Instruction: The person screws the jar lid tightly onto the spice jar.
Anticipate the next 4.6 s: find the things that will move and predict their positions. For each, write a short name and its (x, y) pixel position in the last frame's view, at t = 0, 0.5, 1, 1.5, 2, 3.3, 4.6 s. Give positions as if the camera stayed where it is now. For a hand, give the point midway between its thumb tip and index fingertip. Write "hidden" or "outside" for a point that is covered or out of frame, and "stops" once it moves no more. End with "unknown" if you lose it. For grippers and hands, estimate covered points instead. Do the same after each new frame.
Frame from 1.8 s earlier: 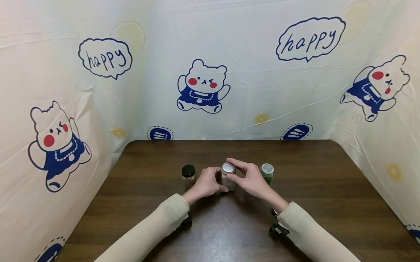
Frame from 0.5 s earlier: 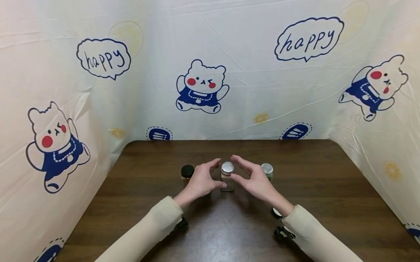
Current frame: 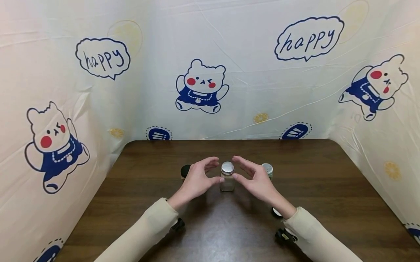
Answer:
left hand: (216, 170) (219, 173) (226, 183) (234, 189) (238, 192) (246, 195) (253, 190)
right hand: (227, 167) (229, 168) (232, 171) (236, 175) (241, 179) (248, 188) (255, 190)

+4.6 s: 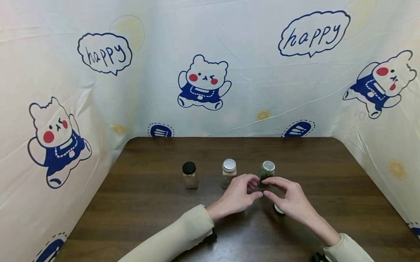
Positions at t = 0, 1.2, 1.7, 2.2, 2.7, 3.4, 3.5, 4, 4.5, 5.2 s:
left hand: (255, 188) (255, 179) stops
right hand: (257, 188) (264, 194) (265, 197) (266, 199) (266, 203) (266, 205) (267, 205) (269, 207) (270, 209) (272, 210)

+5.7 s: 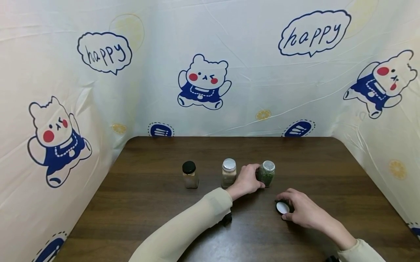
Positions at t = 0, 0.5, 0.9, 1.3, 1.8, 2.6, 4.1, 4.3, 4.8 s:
black jar lid with white liner: (282, 207) (283, 206) (283, 203) (282, 202) (284, 200) (285, 196) (285, 185) (284, 183) (284, 180)
right hand: (273, 210) (273, 208) (273, 205) (273, 204) (274, 202) (275, 196) (275, 184) (276, 182) (276, 178)

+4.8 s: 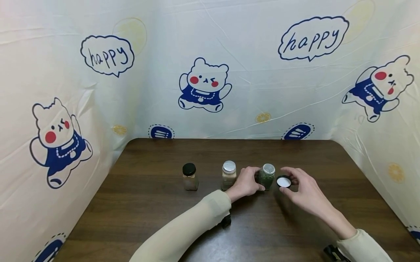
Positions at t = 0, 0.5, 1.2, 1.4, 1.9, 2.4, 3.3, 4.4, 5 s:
black jar lid with white liner: (283, 182) (282, 177) (281, 174) (281, 173) (279, 171) (275, 169) (270, 168) stops
right hand: (275, 180) (274, 175) (272, 172) (271, 170) (270, 168) (267, 166) (262, 168) (260, 169) (263, 167)

